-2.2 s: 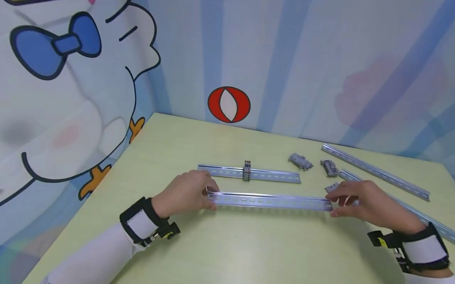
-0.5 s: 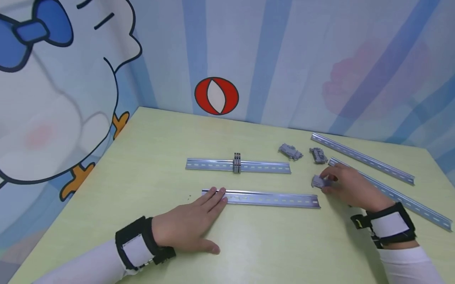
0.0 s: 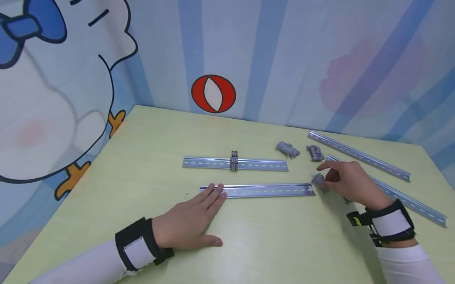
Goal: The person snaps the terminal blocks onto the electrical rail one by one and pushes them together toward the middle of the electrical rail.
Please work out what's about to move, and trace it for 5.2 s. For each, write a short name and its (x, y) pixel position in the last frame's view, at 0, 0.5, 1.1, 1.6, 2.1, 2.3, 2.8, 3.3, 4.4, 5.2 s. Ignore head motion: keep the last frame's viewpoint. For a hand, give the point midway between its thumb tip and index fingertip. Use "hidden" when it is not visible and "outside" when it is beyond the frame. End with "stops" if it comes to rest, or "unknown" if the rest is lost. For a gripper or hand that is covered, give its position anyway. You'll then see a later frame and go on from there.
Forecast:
gray terminal block: (319, 182) (317, 187) (312, 187) (311, 185) (310, 186) (311, 185) (312, 186) (312, 186) (291, 186) (267, 187)
right hand: (312, 177) (309, 181) (304, 179) (303, 179) (304, 180) (300, 179) (308, 181) (308, 181) (288, 182) (265, 183)

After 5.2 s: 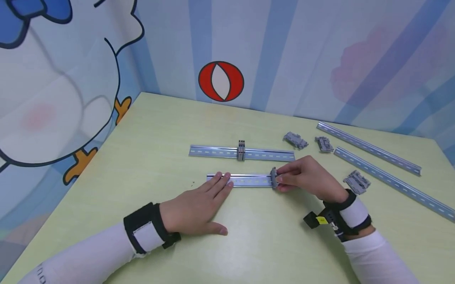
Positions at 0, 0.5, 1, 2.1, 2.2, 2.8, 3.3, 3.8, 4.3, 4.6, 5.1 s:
gray terminal block: (274, 178) (267, 178) stops
gray terminal block: (360, 179) (360, 179) (360, 179) (360, 179) (360, 179) (359, 180) (357, 179) (359, 179) (354, 178) (345, 178) (327, 182)
right hand: (272, 174) (265, 174) (263, 175) (315, 154) (325, 153) (351, 173) (349, 174) (349, 171) (343, 172) (334, 171) (319, 174)

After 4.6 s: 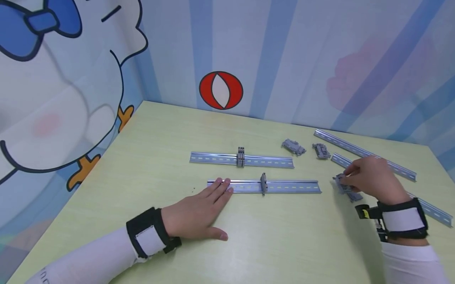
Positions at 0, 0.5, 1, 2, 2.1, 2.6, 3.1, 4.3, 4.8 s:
gray terminal block: (342, 183) (325, 186) (319, 186) (318, 184) (318, 185) (318, 184) (307, 184) (280, 184) (270, 183)
right hand: (331, 177) (317, 179) (313, 176) (313, 177) (313, 178) (314, 179) (304, 180) (279, 180) (270, 181)

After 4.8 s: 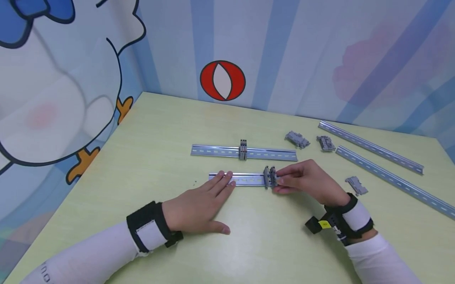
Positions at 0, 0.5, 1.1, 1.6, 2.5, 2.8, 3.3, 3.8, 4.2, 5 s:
gray terminal block: (356, 185) (356, 185) (356, 185) (356, 185) (356, 185) (356, 185) (358, 186) (357, 184) (355, 183) (337, 182)
right hand: (273, 175) (268, 177) (269, 176) (280, 175) (325, 166) (340, 171) (345, 184) (342, 181) (341, 176) (326, 177)

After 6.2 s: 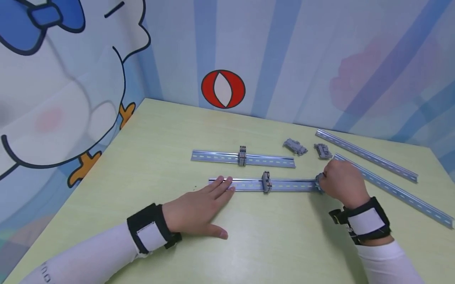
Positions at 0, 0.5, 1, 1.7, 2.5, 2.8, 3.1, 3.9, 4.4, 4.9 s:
slotted metal DIN rail: (266, 185) (266, 185) (266, 185) (266, 185) (266, 185) (266, 185) (266, 185) (266, 185) (266, 185) (252, 180)
gray terminal block: (265, 182) (265, 182) (265, 182) (265, 182) (265, 182) (265, 182) (265, 182) (265, 182) (265, 182) (251, 177)
gray terminal block: (268, 182) (268, 182) (268, 182) (268, 182) (268, 182) (268, 182) (268, 182) (268, 182) (268, 182) (254, 177)
gray terminal block: (320, 183) (318, 182) (320, 183) (320, 183) (304, 183) (297, 183) (294, 183) (275, 182) (270, 183) (256, 177)
right hand: (321, 178) (321, 176) (314, 178) (316, 178) (301, 178) (294, 177) (292, 176) (274, 177) (267, 177) (277, 175)

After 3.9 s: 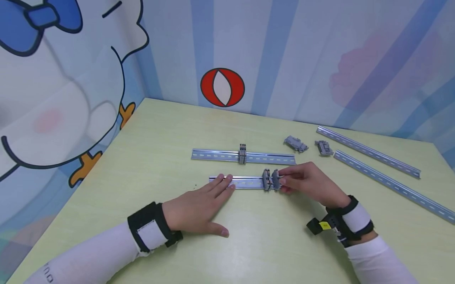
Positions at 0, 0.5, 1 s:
slotted metal DIN rail: (265, 183) (265, 183) (253, 179)
gray terminal block: (265, 180) (265, 180) (251, 176)
gray terminal block: (268, 180) (268, 180) (254, 176)
gray terminal block: (276, 180) (270, 181) (256, 176)

